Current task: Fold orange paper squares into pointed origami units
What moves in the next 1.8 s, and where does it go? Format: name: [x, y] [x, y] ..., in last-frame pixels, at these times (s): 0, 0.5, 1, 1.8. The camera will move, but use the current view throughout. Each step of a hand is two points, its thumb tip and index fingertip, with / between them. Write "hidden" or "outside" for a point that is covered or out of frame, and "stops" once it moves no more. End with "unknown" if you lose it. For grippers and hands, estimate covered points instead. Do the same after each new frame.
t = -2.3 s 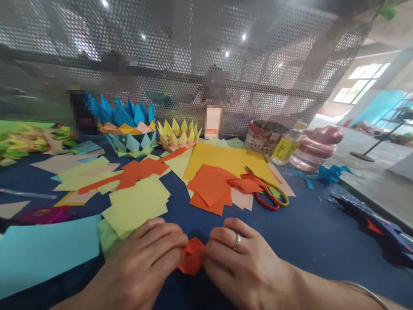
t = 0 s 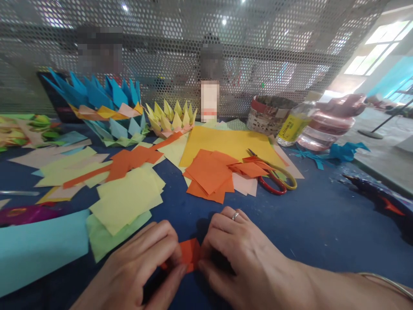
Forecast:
left hand: [175, 253]/[172, 275] [176, 253]/[175, 258] [168, 256]/[184, 255] [164, 276]/[186, 276]
right hand: [204, 255]/[213, 267] [202, 254]/[206, 255] [213, 249]/[202, 250] [215, 257]/[196, 270]

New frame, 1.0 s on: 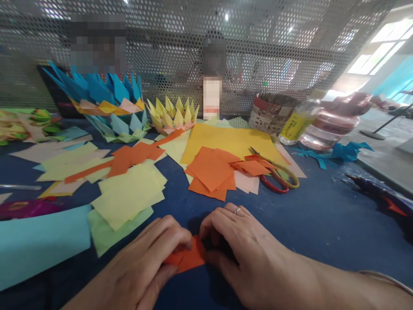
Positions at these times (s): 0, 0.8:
left hand: [171, 252]/[186, 251] [166, 272]/[189, 272]
right hand: [215, 246]/[204, 246] [218, 254]/[198, 266]

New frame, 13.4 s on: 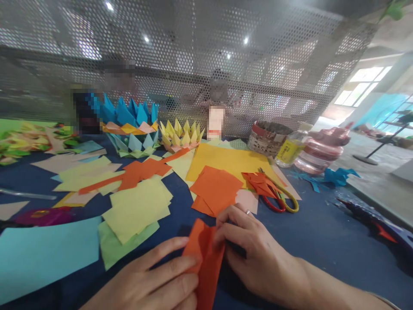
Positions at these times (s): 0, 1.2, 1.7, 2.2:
orange paper square: [204, 261] [195, 260] [195, 265] [199, 266]
right hand: [230, 238]/[216, 252] [206, 280]/[222, 281] [204, 282]/[221, 279] [203, 279]/[218, 277]

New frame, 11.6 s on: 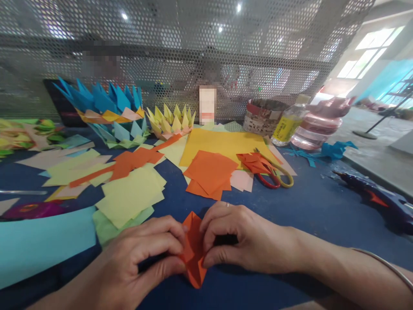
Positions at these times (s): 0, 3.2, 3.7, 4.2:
right hand: [197, 272]/[208, 268] [210, 237]/[199, 232] [214, 234]/[200, 231] [211, 228]/[204, 230]

